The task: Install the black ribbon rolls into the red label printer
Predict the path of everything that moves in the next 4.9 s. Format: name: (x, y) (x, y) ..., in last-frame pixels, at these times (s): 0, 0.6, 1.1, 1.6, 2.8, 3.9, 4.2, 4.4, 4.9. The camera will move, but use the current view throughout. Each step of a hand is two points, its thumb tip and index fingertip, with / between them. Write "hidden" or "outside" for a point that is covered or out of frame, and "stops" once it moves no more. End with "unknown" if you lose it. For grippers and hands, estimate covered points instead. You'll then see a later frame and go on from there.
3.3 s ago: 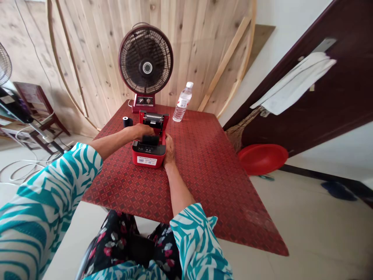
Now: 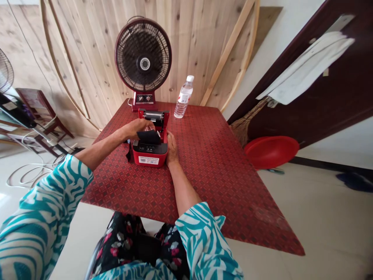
left hand: (149, 137)/(153, 135) (154, 132)/(155, 135) (147, 156)/(151, 150) (145, 157)/(146, 153) (137, 144)/(138, 136) (137, 145)/(139, 135) (138, 138)/(141, 135) (149, 136)/(153, 136) unknown
right hand: (169, 134)/(164, 131) (169, 134)/(164, 131) (173, 130)/(168, 126) (176, 130)/(167, 132) (170, 138)/(167, 135) (171, 138)/(165, 134) unknown

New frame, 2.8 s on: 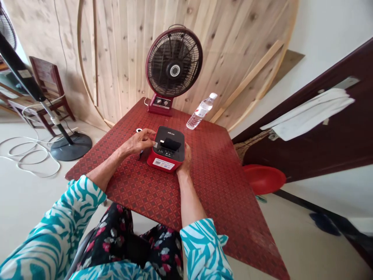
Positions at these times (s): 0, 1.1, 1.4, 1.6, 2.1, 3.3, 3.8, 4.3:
black ribbon roll: hidden (172, 146) (172, 146) (172, 146) hidden (141, 123) stops
left hand: (155, 144)/(155, 136) (154, 145)/(156, 135) (158, 139)/(161, 136) (168, 139)/(172, 140) unknown

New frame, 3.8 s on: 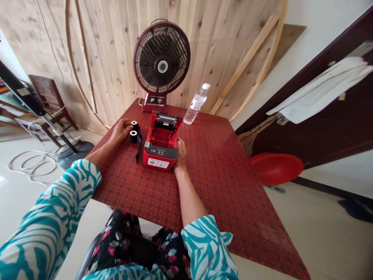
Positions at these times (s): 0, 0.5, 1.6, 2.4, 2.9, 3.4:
black ribbon roll: (133, 137) (133, 135) (161, 142) (162, 149) (163, 147) hidden
left hand: (131, 128)/(129, 123) (135, 137)/(131, 133) (160, 138)/(165, 139) (161, 161)/(163, 148) (159, 164)/(162, 151) (157, 162)/(157, 152)

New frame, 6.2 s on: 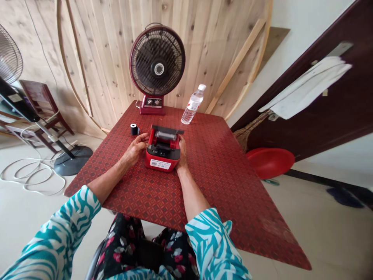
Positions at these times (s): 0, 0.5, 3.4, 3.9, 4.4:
black ribbon roll: (134, 129) (134, 129) (134, 129) (132, 123) (159, 139)
left hand: (148, 145)/(150, 135) (148, 145)/(150, 136) (134, 133)/(136, 130) (131, 122)/(129, 120) (165, 141)/(166, 135)

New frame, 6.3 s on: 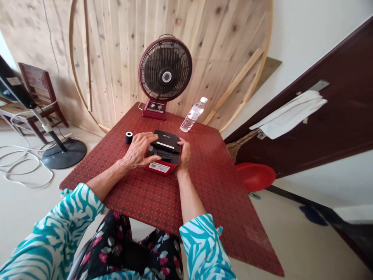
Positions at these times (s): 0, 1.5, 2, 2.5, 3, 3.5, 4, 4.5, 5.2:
black ribbon roll: hidden hidden hidden (168, 148) (168, 148) (168, 148) (168, 142) (165, 148) (141, 112)
left hand: (160, 158)/(158, 144) (155, 147)/(152, 140) (153, 149)/(152, 141) (152, 150)/(149, 144) (153, 150)/(149, 142) (162, 142)/(166, 143) (155, 143)/(156, 147) (161, 147)/(165, 146) (144, 114)/(142, 110)

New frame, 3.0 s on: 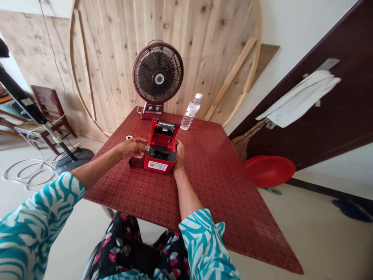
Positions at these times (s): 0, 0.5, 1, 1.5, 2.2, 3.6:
black ribbon roll: (161, 142) (161, 142) (164, 141) (162, 147) (134, 116) (138, 132)
left hand: (150, 150)/(147, 143) (159, 142)/(163, 143) (154, 144)/(155, 147) (159, 147)/(164, 146) (138, 117)/(137, 114) (134, 141)/(131, 137)

